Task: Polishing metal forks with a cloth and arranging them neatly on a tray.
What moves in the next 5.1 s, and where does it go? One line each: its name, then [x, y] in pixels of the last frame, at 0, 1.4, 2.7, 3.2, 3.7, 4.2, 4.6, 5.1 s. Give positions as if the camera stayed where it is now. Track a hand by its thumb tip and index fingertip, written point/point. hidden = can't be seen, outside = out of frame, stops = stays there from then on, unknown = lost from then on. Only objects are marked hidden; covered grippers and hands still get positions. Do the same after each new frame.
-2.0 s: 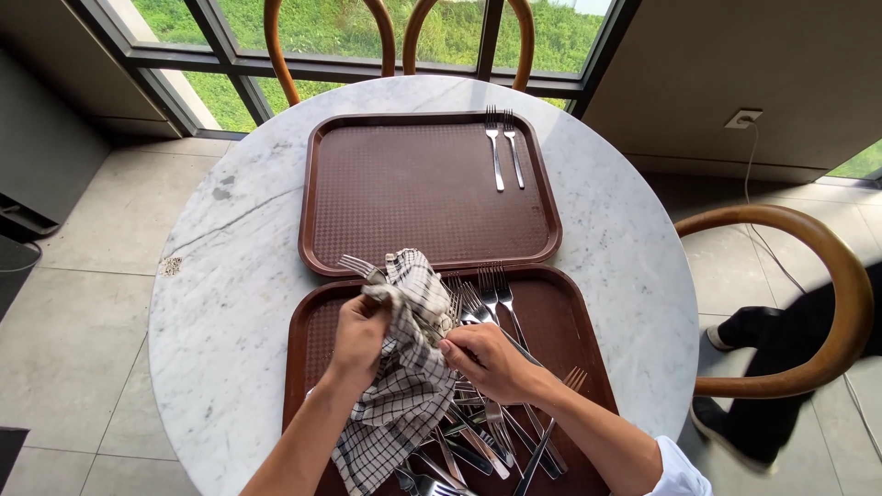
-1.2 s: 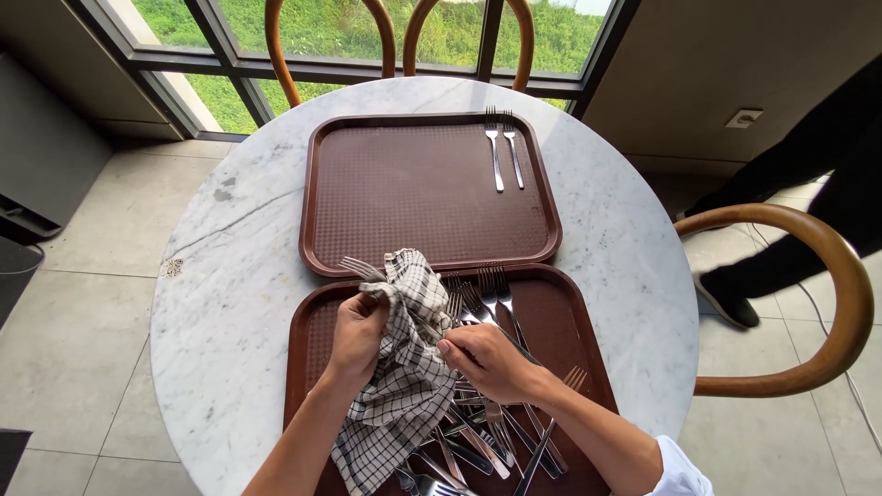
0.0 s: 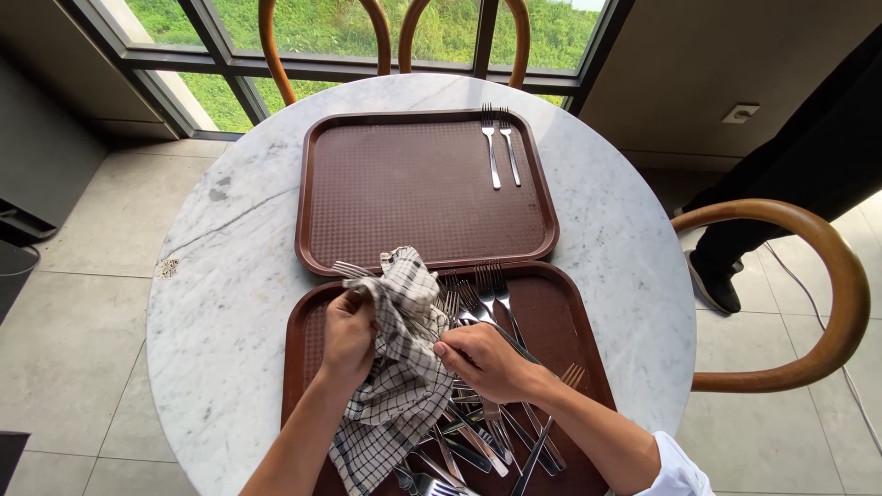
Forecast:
left hand: [384, 281]/[374, 304] [373, 278]/[363, 300] [407, 288]/[402, 313] [388, 286]/[386, 310] [379, 281]/[375, 307] [412, 298]/[413, 311] [418, 304]/[411, 320] [367, 289]/[377, 293]

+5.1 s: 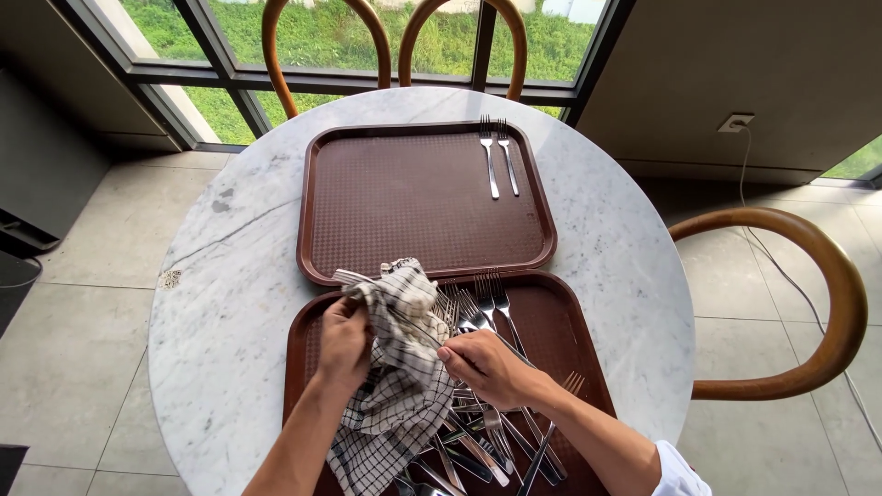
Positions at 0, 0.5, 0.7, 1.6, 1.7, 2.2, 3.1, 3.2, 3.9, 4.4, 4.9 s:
left hand: [368, 296]/[378, 300] [402, 310]/[413, 304] [374, 296]/[375, 304] [423, 317]/[417, 333] [401, 300]/[404, 313] [428, 316]/[424, 336] [383, 294]/[383, 325] [425, 315]/[419, 339] [430, 321]/[426, 332] [394, 308]/[402, 301] [432, 336]/[439, 329]

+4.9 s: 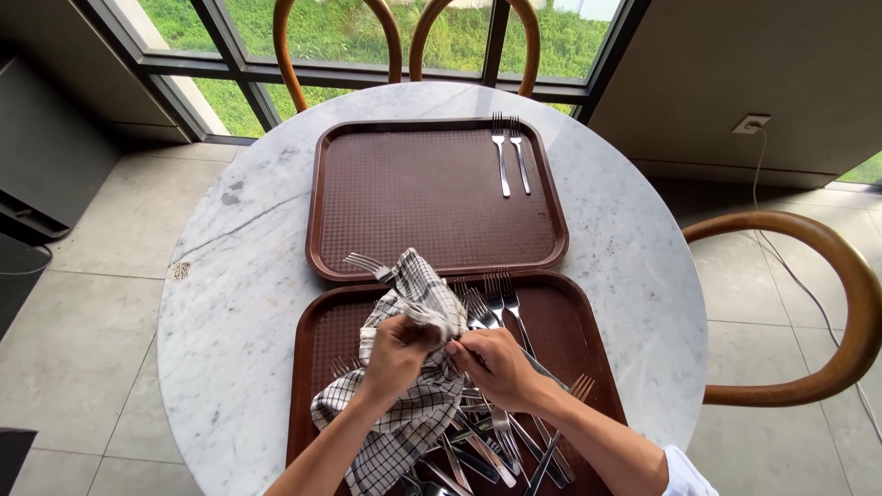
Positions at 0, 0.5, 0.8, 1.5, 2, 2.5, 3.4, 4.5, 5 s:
metal fork: [407, 302] [404, 304] [410, 301] [415, 287] [491, 302] [476, 307] [497, 298] stops
left hand: [442, 335]/[449, 328] [417, 313]/[422, 316] [433, 327]/[439, 330] [437, 316]/[436, 340] [454, 346]/[447, 364] [451, 346]/[448, 361] [450, 345]/[450, 356] [450, 348]/[437, 366] [455, 351]/[455, 363]
right hand: [451, 346]/[461, 369] [449, 353]/[458, 380] [449, 352]/[459, 375] [456, 345]/[474, 362] [487, 304]/[477, 306] [472, 324]/[466, 326] [499, 305]/[488, 307] [504, 294]/[490, 302] [503, 294]/[489, 301]

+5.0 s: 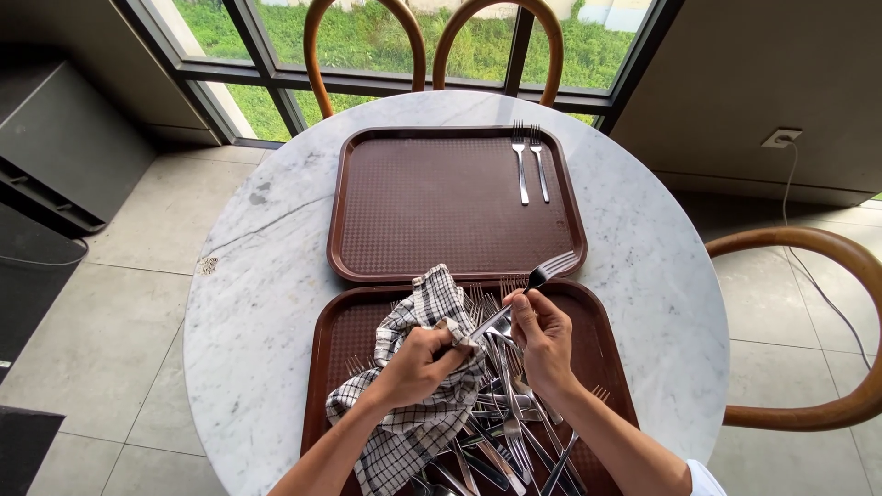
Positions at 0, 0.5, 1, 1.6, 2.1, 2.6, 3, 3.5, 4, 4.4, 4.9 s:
black-and-white checkered cloth: [415, 383] [413, 383] [413, 384] [413, 379] [413, 382] [413, 376] [413, 370] [418, 353] stops
metal fork: [515, 300] [476, 323] [503, 308] [481, 315] [533, 285] [532, 266] [524, 191] [502, 157] stops
left hand: [468, 354]/[468, 366] [470, 353]/[470, 361] [467, 350]/[473, 353] [470, 346]/[453, 368] [465, 353]/[455, 370] [456, 331]/[441, 347] [457, 333]/[441, 345] [454, 330]/[444, 341] [453, 331]/[442, 343] stops
right hand: [518, 299]/[503, 305] [473, 337]/[470, 345] [503, 315]/[492, 319] [474, 319]/[469, 328] [539, 277]/[525, 284] [523, 265]/[522, 263] [518, 192]/[517, 196] [492, 159]/[498, 159] [499, 159]/[502, 160] [501, 162]/[503, 160] [502, 153]/[506, 145]

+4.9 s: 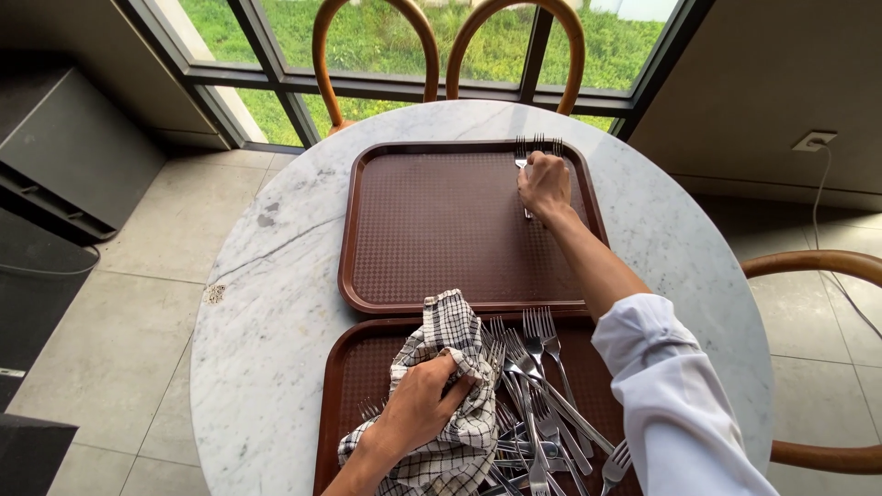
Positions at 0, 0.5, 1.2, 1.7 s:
black-and-white checkered cloth: [433, 402] [441, 406] [442, 433] [437, 433]
metal fork: hidden hidden [571, 432] [593, 373]
left hand: [472, 378]/[459, 393] [473, 378]/[471, 382] [441, 340]/[421, 363] [423, 349]/[433, 335]
right hand: [523, 170]/[527, 162] [564, 274]/[564, 274] [570, 428]/[568, 419] [595, 391]/[594, 384]

